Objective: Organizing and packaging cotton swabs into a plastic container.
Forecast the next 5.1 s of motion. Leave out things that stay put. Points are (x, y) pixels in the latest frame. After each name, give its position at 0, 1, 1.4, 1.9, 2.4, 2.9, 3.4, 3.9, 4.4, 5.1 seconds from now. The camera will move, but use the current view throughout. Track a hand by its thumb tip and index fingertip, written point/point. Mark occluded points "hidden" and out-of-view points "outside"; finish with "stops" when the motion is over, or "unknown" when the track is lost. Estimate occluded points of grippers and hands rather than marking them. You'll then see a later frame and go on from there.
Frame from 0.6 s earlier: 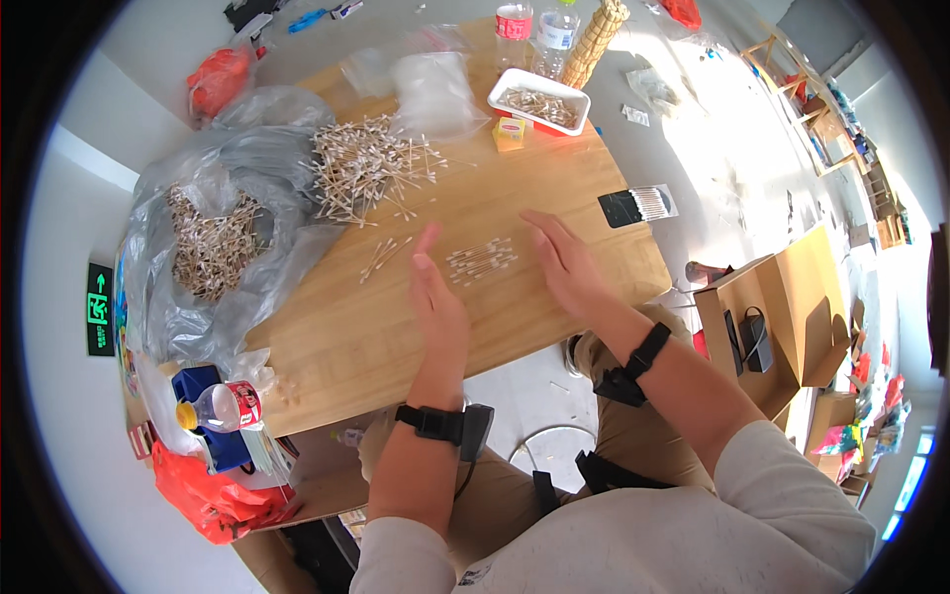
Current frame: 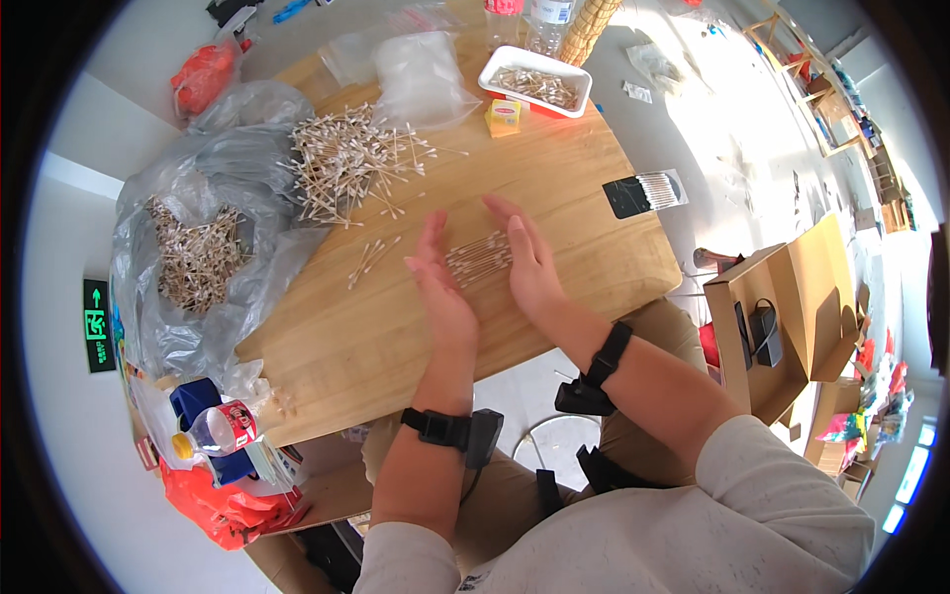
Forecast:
small bunch of cotton swabs: (479, 258) (481, 262) (482, 263) (495, 253) (494, 254) (491, 256) (483, 256) (529, 238) (599, 201) (605, 201)
clear plastic swab packet with black card: (647, 193) (647, 193) (647, 193) (647, 193) (647, 193) (647, 193) (647, 193) (647, 193) (619, 195) (625, 195)
right hand: (514, 218)/(489, 201) (459, 311)/(452, 245) (518, 216)/(496, 194) (546, 237)/(545, 200) (521, 318)/(513, 269) (512, 315)/(505, 266) (506, 312)/(500, 265) (659, 206)/(660, 174) (644, 185)/(627, 192) (640, 175)/(634, 169)

